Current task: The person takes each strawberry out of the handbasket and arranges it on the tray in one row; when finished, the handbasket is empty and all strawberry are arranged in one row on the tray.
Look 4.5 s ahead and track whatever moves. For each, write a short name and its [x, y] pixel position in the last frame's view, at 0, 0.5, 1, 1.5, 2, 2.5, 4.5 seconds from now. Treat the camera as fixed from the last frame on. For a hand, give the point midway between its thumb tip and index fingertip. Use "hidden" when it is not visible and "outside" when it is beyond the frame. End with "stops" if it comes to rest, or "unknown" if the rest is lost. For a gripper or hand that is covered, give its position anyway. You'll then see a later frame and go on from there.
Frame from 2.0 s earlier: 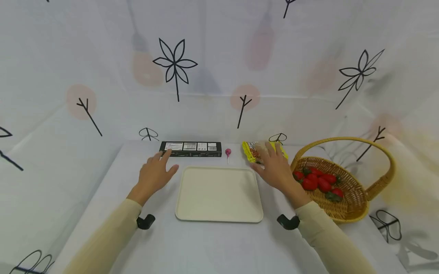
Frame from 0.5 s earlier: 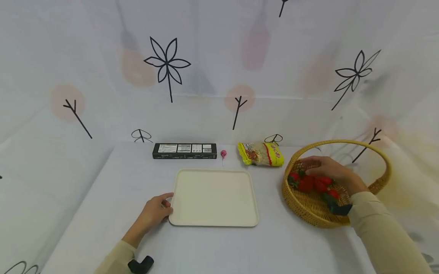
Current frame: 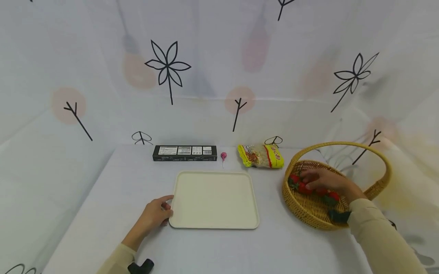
red strawberry with green leaves: [304, 188] [303, 192] [302, 193] [302, 195] [305, 188] [311, 183] [211, 163]
right hand: [310, 182] [308, 189] [308, 193] [309, 195] [311, 190] [318, 176] [217, 159]

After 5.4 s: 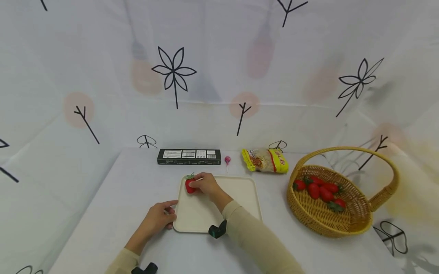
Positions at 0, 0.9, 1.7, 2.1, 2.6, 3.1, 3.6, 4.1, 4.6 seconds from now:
right hand: [197, 183] [192, 187] [198, 182] [216, 179] [261, 184] [316, 186] [326, 173] [318, 168] [309, 179]

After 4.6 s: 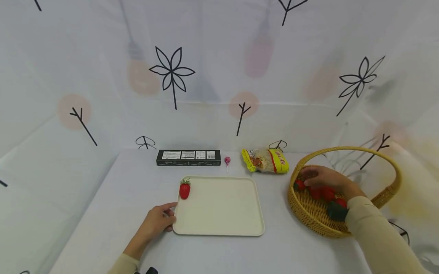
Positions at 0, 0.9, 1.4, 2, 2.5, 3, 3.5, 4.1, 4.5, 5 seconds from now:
red strawberry with green leaves: [300, 185] [299, 185] [300, 186] [304, 184] [313, 179] [323, 181] [329, 183] [300, 175] [274, 173] [253, 170]
right hand: [310, 179] [304, 187] [304, 189] [309, 187] [318, 177] [331, 179] [338, 182] [308, 174] [279, 171] [258, 166]

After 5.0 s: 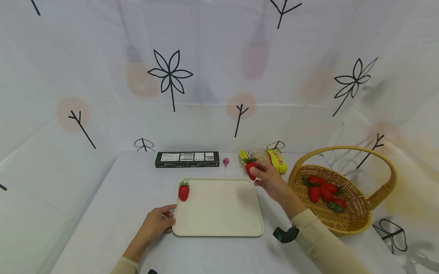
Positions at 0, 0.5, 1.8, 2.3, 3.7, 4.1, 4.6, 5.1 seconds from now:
red strawberry with green leaves: [252, 170] [236, 171] [201, 185] [194, 191] stops
right hand: [256, 167] [240, 167] [204, 183] [199, 190] [243, 178] [284, 173] [336, 171] [335, 163]

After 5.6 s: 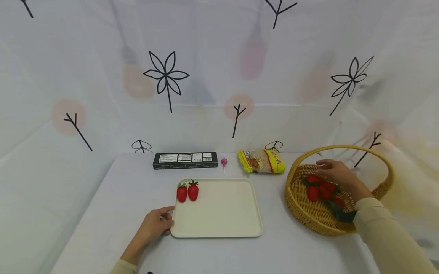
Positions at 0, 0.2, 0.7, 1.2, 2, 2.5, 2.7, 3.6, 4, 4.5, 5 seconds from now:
red strawberry with green leaves: [313, 180] [313, 180] [313, 180] [310, 179] [308, 179] [311, 175] [313, 172] [326, 180] [331, 174] [301, 163] [273, 158]
right hand: [323, 167] [322, 170] [318, 176] [317, 180] [312, 182] [316, 177] [319, 172] [333, 177] [341, 173] [310, 159] [280, 154]

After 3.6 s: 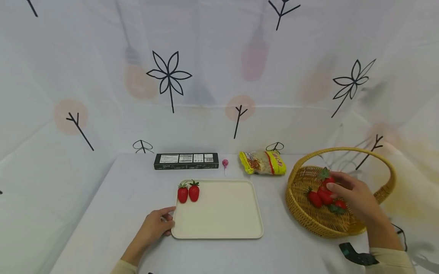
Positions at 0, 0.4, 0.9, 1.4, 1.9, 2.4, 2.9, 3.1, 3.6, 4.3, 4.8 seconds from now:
red strawberry with green leaves: [329, 181] [334, 175] [304, 164] [275, 158] [260, 158] [246, 160] [236, 164] [231, 165] [221, 174] [208, 189] [205, 192]
right hand: [335, 179] [344, 174] [313, 161] [282, 155] [266, 154] [253, 159] [241, 159] [238, 161] [227, 170] [214, 186] [211, 190]

